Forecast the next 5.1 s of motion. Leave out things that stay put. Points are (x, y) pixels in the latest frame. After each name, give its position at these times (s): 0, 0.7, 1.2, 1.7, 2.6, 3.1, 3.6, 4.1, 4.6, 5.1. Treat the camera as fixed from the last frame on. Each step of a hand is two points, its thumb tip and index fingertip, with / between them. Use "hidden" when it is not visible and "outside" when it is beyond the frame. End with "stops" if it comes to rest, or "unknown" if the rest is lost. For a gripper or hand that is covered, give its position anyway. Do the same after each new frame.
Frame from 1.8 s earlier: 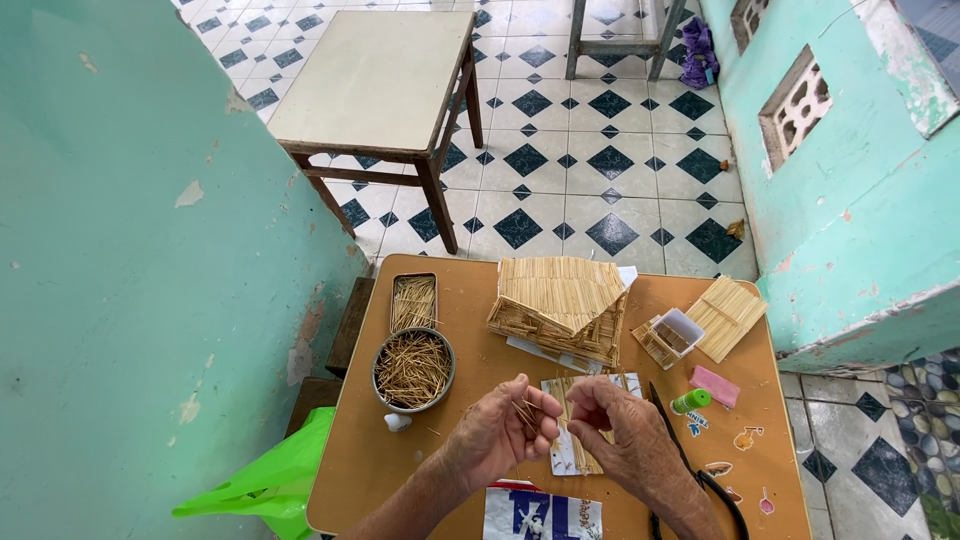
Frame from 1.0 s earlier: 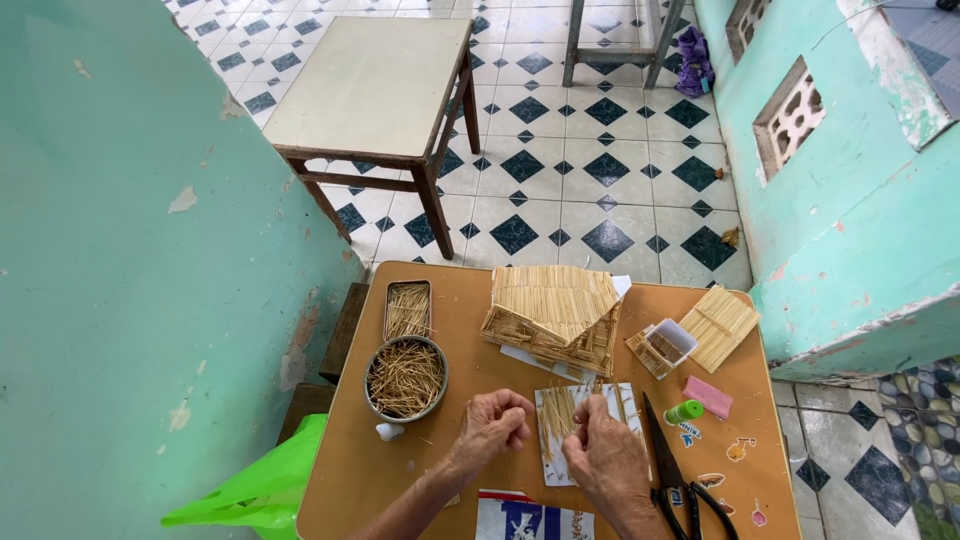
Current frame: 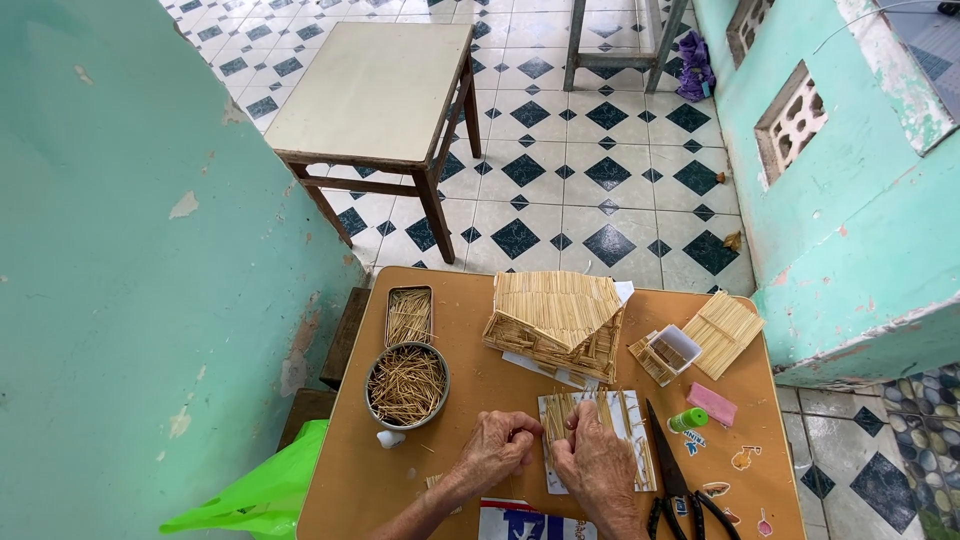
small bunch of toothpicks: hidden hidden hidden hidden hidden hidden hidden hidden (478, 410) (411, 423)
left hand: (521, 434)/(544, 434) (519, 423)/(542, 406) (521, 417)/(547, 410) (525, 411)/(548, 412) (523, 408)/(549, 410) (523, 410)/(548, 409) (525, 408)/(549, 409) (524, 410)/(545, 410) (484, 380)/(507, 380) (413, 394)/(435, 386)
right hand: (568, 442)/(574, 425) (566, 445)/(570, 429) (564, 445)/(570, 431) (565, 446)/(571, 434) (581, 448)/(576, 440) (583, 457)/(567, 434) (589, 450)/(573, 431) (575, 416)/(580, 405) (543, 436)/(539, 425) (536, 492)/(496, 460)

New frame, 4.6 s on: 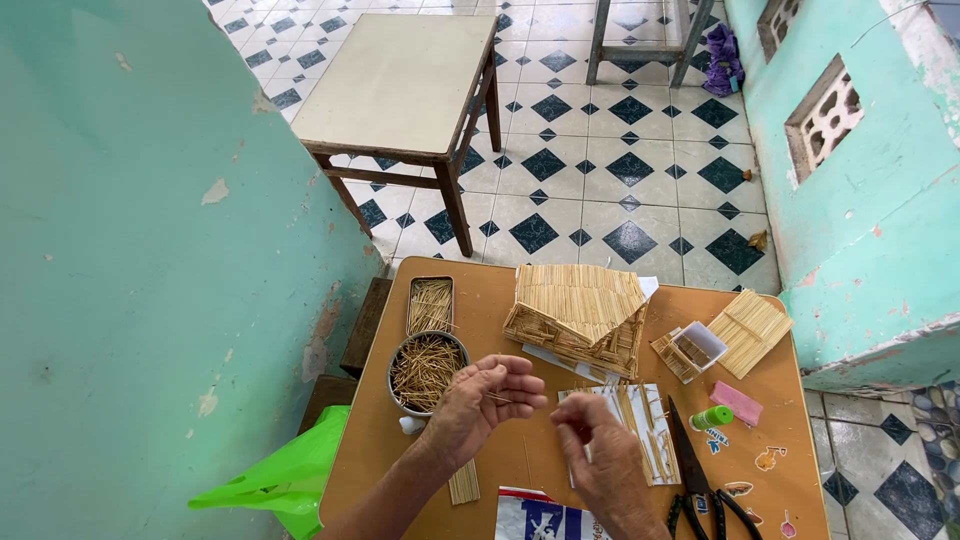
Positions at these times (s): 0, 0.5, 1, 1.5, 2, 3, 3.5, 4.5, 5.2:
small bunch of toothpicks: (499, 397) (434, 408) (456, 433) (463, 447) (468, 465) (474, 465) hidden hidden hidden
single toothpick: hidden hidden hidden hidden (470, 430) (477, 435) (534, 431) (598, 435) (593, 412)
left hand: (507, 368)/(529, 369) (436, 379)/(458, 372) (462, 402)/(481, 402) (471, 414)/(491, 418) (477, 432)/(497, 436) (485, 437)/(503, 442) (525, 450)/(528, 461) (578, 429)/(571, 433) (545, 413)/(556, 418)
right hand: (563, 426)/(560, 415) (553, 483)/(513, 449) (551, 465)/(525, 442) (550, 470)/(521, 440) (540, 459)/(519, 414) (528, 424)/(526, 406) (539, 414)/(539, 404) (613, 463)/(609, 433) (595, 449)/(598, 422)

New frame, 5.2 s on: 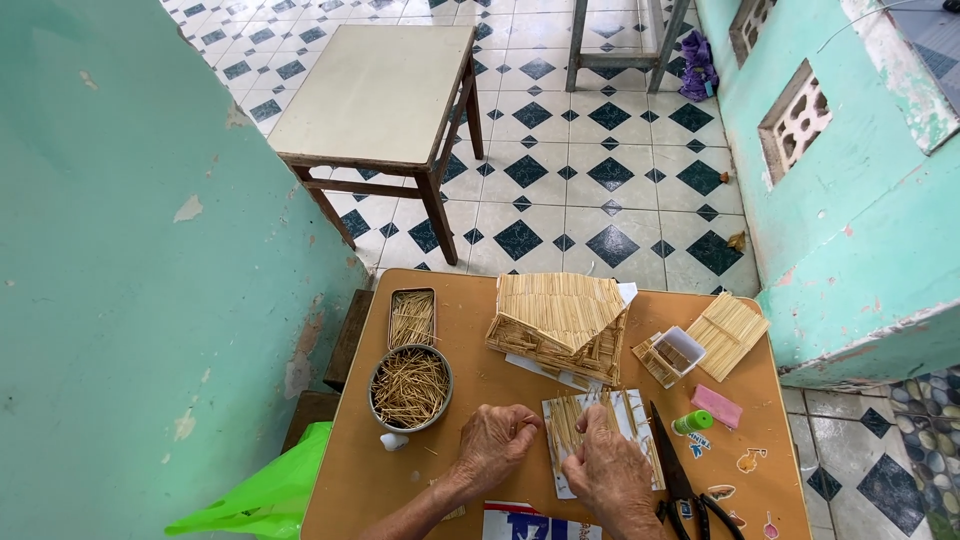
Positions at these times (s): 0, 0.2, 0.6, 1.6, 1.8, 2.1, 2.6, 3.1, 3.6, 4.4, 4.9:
left hand: (530, 423)/(541, 427) (529, 419)/(540, 421) (530, 425)/(544, 431) (533, 442)/(541, 446) stops
right hand: (580, 457)/(582, 429) (580, 457)/(583, 431) (580, 456)/(582, 434) (573, 450)/(578, 436) (572, 449)/(579, 439) (576, 442)/(580, 437) (570, 449)/(578, 426) (567, 445)/(579, 429) (571, 439)/(574, 425) (581, 436)/(564, 418) (583, 435)/(558, 407)

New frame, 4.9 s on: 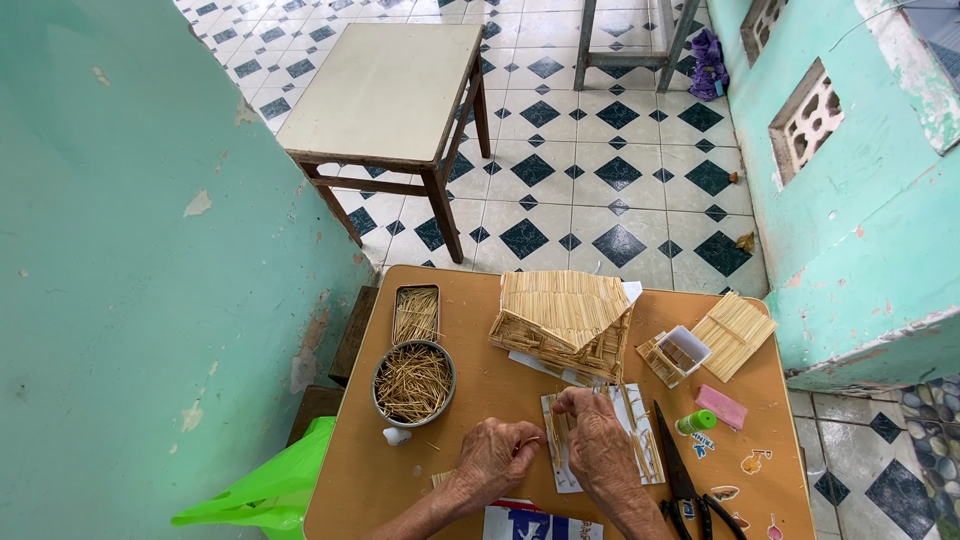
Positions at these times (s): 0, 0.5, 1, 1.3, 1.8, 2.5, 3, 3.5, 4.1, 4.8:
left hand: (533, 440)/(544, 442) (532, 439)/(542, 441) (533, 438)/(543, 444) (533, 438)/(544, 444) (531, 440)/(541, 443) (535, 425)/(547, 442) (561, 423)/(559, 441) (565, 428)/(559, 440) (529, 451)/(536, 441) (528, 453)/(537, 441)
right hand: (585, 433)/(561, 404) (587, 432)/(563, 397) (582, 446)/(558, 413) (579, 450)/(561, 421) (588, 445)/(566, 413) (572, 419)/(567, 405) (563, 421)/(560, 392) (592, 453)/(585, 423) (578, 453)/(577, 429) (569, 454)/(576, 435)

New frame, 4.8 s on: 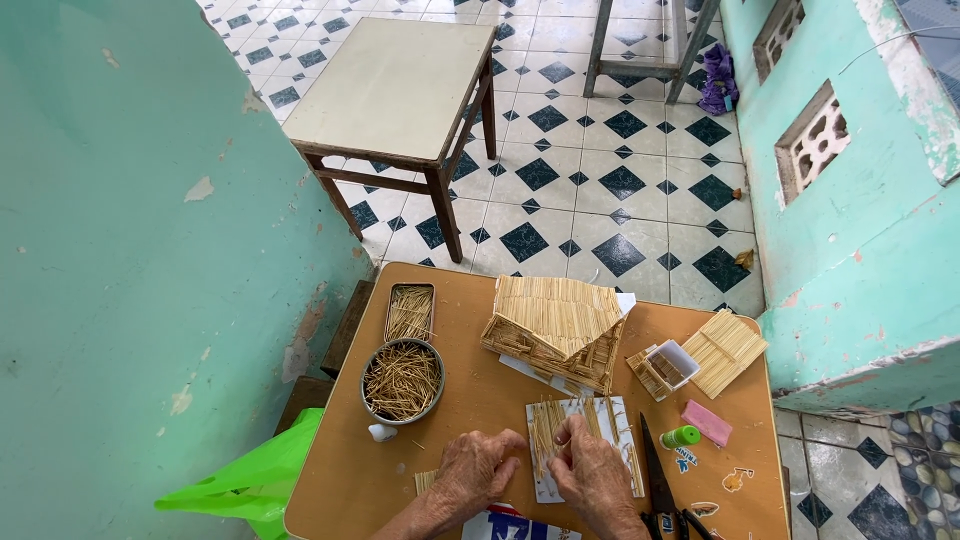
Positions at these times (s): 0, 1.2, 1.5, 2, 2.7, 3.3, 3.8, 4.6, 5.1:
single toothpick: hidden hidden hidden hidden hidden hidden hidden (558, 471) (566, 447)
left hand: (512, 458)/(521, 446) (508, 456)/(530, 435) (504, 453)/(522, 437) (524, 477)/(550, 444) (547, 487)/(543, 459) (526, 493)/(536, 442) (534, 503)/(554, 450) (559, 473)/(548, 479) (555, 463)/(546, 454)
right hand: (553, 461)/(560, 442) (576, 456)/(562, 419) (576, 454)/(567, 416) (599, 469)/(592, 431) (597, 493)/(590, 447) (568, 467)/(573, 439) (567, 470)/(574, 443) (566, 464)/(581, 440) (580, 436)/(589, 413)

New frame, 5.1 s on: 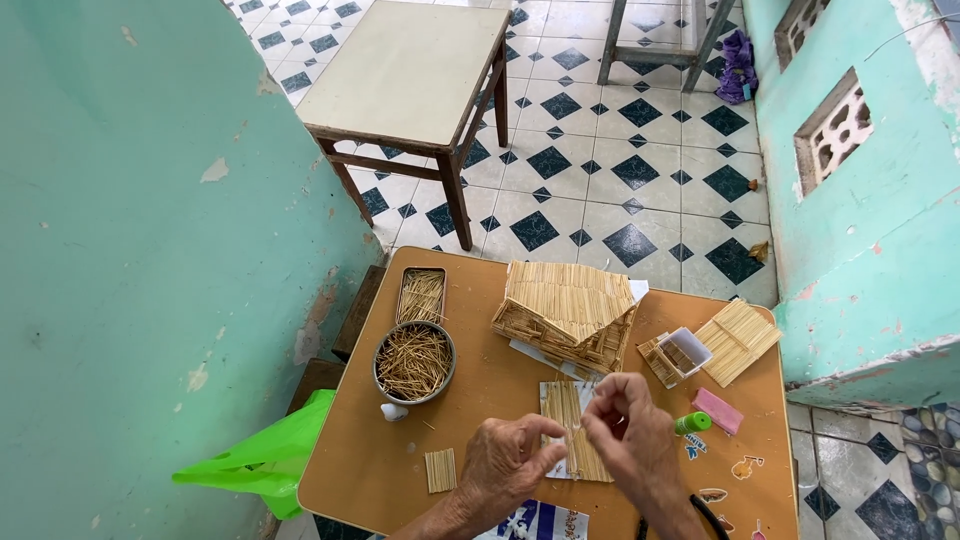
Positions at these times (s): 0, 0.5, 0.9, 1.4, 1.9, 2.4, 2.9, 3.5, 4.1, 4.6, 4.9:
single toothpick: (576, 430) (569, 403) (567, 401) hidden hidden hidden hidden hidden hidden hidden hidden
single toothpick: hidden hidden hidden hidden hidden hidden hidden (414, 304) (442, 312) (509, 363) (522, 396)
left hand: (565, 445)/(557, 437) (530, 474)/(532, 470) (533, 481)/(537, 473) (530, 477)/(531, 464) (493, 445)/(497, 447) (425, 450)/(432, 448) (368, 348)/(375, 343) (383, 341)/(381, 343) (410, 353)/(414, 358) (502, 403)/(493, 418) (525, 410)/(514, 425)
right hand: (591, 421)/(600, 397) (577, 427)/(573, 408) (572, 427)/(569, 406) (581, 426)/(578, 404) (487, 397)/(485, 381) (432, 355)/(424, 333) (435, 324)/(422, 319) (427, 316)/(420, 307) (445, 320)/(448, 307) (518, 366)/(508, 358) (534, 392)/(523, 388)

